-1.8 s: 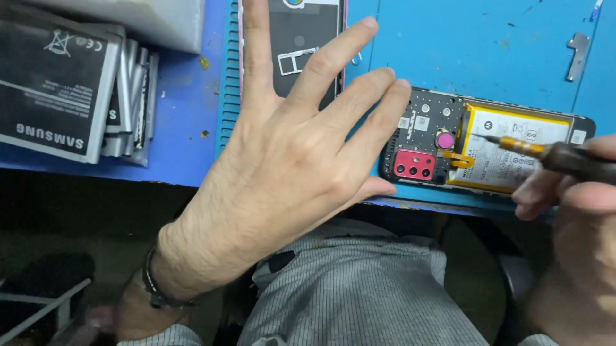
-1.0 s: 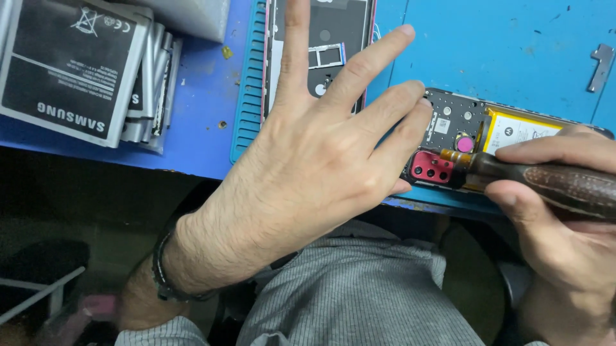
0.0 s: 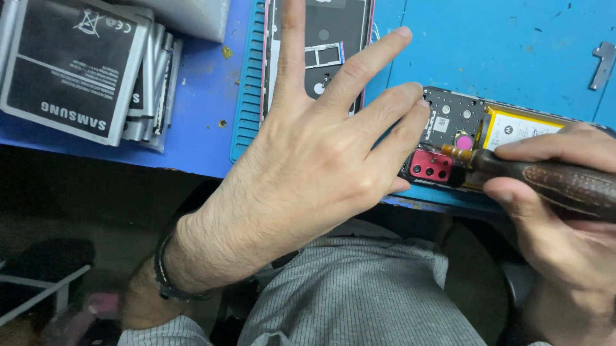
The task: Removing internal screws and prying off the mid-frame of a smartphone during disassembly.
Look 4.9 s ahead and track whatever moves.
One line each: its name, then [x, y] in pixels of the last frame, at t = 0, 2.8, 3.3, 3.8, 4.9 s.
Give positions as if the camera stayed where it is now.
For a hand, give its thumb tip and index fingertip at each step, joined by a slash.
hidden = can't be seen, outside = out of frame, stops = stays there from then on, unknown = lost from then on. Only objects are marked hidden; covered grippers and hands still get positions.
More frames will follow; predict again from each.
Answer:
brown-handled screwdriver with gold collar: [529, 174] outside hidden hidden hidden
left hand: [406, 148]/[410, 103] [401, 109]/[391, 104] [427, 91]/[397, 101] [432, 108]/[405, 121] [518, 139]/[597, 38]
right hand: [485, 185]/[504, 154] outside unknown

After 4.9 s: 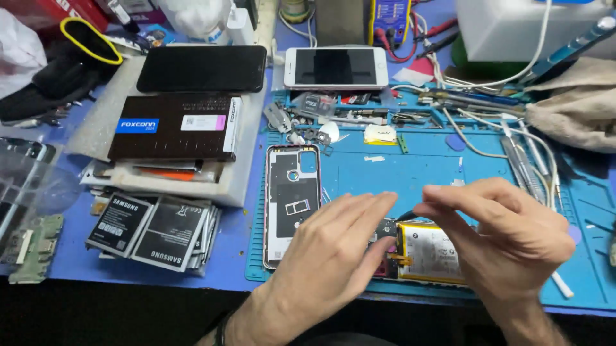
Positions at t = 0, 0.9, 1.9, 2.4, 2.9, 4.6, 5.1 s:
slim dark gray precision screwdriver: [410, 215] hidden [427, 215] [429, 205] [434, 209] hidden [413, 217]
left hand: [392, 241]/[395, 195] [405, 222]/[414, 207] [395, 223]/[394, 218] [397, 225]/[390, 220] [394, 223]/[390, 223] [274, 202]/[280, 214] [316, 200]/[330, 207]
right hand: [414, 203]/[432, 188] [407, 209]/[418, 187] [421, 197]/[432, 177] [431, 195]/[425, 167] [435, 195]/[445, 166] unknown

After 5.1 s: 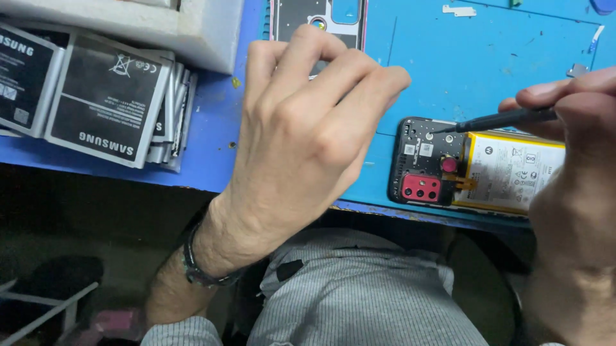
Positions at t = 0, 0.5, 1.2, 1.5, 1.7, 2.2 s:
slim dark gray precision screwdriver: [515, 117] [492, 109] [487, 106] [477, 104] [477, 101] [488, 91]
left hand: [369, 68]/[393, 84] [350, 81]/[389, 95] [355, 89]/[410, 88] [392, 121]/[471, 78] [479, 121]/[421, 103] [487, 126]/[441, 96]
right hand: [588, 91]/[548, 115] [563, 87]/[528, 103] [543, 76]/[526, 79] [528, 95]/[542, 40] [532, 82]/[529, 42] [496, 99]/[546, 27]

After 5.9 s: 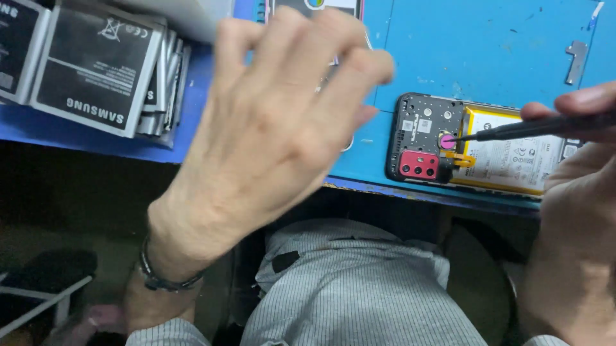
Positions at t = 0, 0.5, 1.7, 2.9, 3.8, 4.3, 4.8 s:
slim dark gray precision screwdriver: [537, 128] [504, 104] [487, 86] [505, 56] [501, 81] [556, 124] [601, 160]
left hand: [370, 106]/[372, 77] [410, 174]/[388, 78] [474, 121]/[494, 69] [421, 186]/[403, 95] [427, 181]/[395, 106] [448, 152]/[435, 98] [433, 133]/[439, 123]
right hand: outside/[568, 112] [585, 88]/[544, 90] [532, 78]/[560, 36] [556, 57]/outside [585, 46]/[558, 18] unknown

